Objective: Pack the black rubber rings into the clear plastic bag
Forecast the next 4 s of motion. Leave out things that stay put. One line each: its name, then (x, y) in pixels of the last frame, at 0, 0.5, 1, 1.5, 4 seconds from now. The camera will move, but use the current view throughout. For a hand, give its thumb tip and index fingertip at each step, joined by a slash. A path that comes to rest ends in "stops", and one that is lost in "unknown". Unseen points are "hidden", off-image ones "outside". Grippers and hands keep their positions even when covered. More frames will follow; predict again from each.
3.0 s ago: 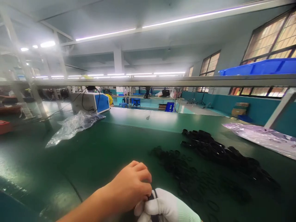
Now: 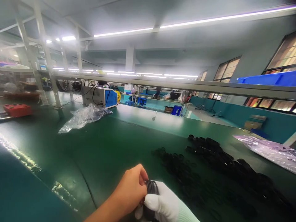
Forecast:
bundle of black rings: (151, 199) (151, 198) (154, 195) (149, 200) (157, 188)
left hand: (146, 187)/(146, 182) (145, 183)/(146, 183) (143, 217)/(146, 214) (140, 186)/(144, 189) (154, 207)/(159, 187)
right hand: (145, 200)/(136, 197) (146, 197)/(139, 195) (152, 187)/(143, 190) (142, 205)/(140, 205) unknown

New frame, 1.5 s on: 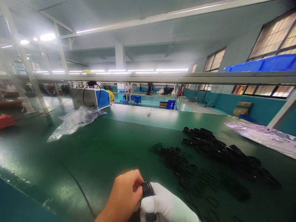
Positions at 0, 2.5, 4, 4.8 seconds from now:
bundle of black rings: (148, 200) (156, 186) (154, 179) (148, 184)
left hand: (138, 187)/(143, 189) (153, 207)/(157, 184) (151, 169)/(150, 167) (139, 178)/(149, 172)

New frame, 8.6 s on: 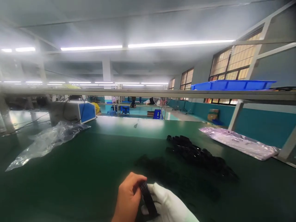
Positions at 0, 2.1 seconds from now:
bundle of black rings: (148, 199) (240, 193)
left hand: (140, 187)/(148, 183) (132, 206)/(130, 214)
right hand: (154, 185)/(142, 192) (131, 201)/(127, 219)

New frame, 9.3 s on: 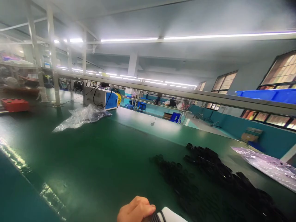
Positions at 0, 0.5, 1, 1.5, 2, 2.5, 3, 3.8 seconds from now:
bundle of black rings: hidden (160, 218) (152, 208) (152, 215) (151, 214) (154, 208) (150, 213) (154, 206)

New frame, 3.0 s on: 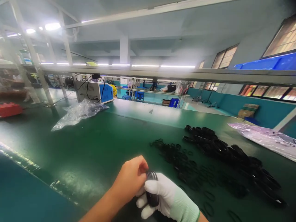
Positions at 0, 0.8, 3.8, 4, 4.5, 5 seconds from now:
bundle of black rings: (152, 189) (155, 183) (164, 182) (166, 181) (159, 182) (154, 181)
left hand: (143, 175)/(146, 173) (147, 177)/(151, 179) (146, 186)/(146, 192) (150, 173)/(153, 172) (149, 181)/(166, 174) (147, 168)/(156, 167)
right hand: (146, 187)/(139, 188) (151, 194)/(149, 192) (154, 184)/(151, 175) (162, 193)/(155, 170) (156, 199)/(153, 186) (158, 172)/(149, 175)

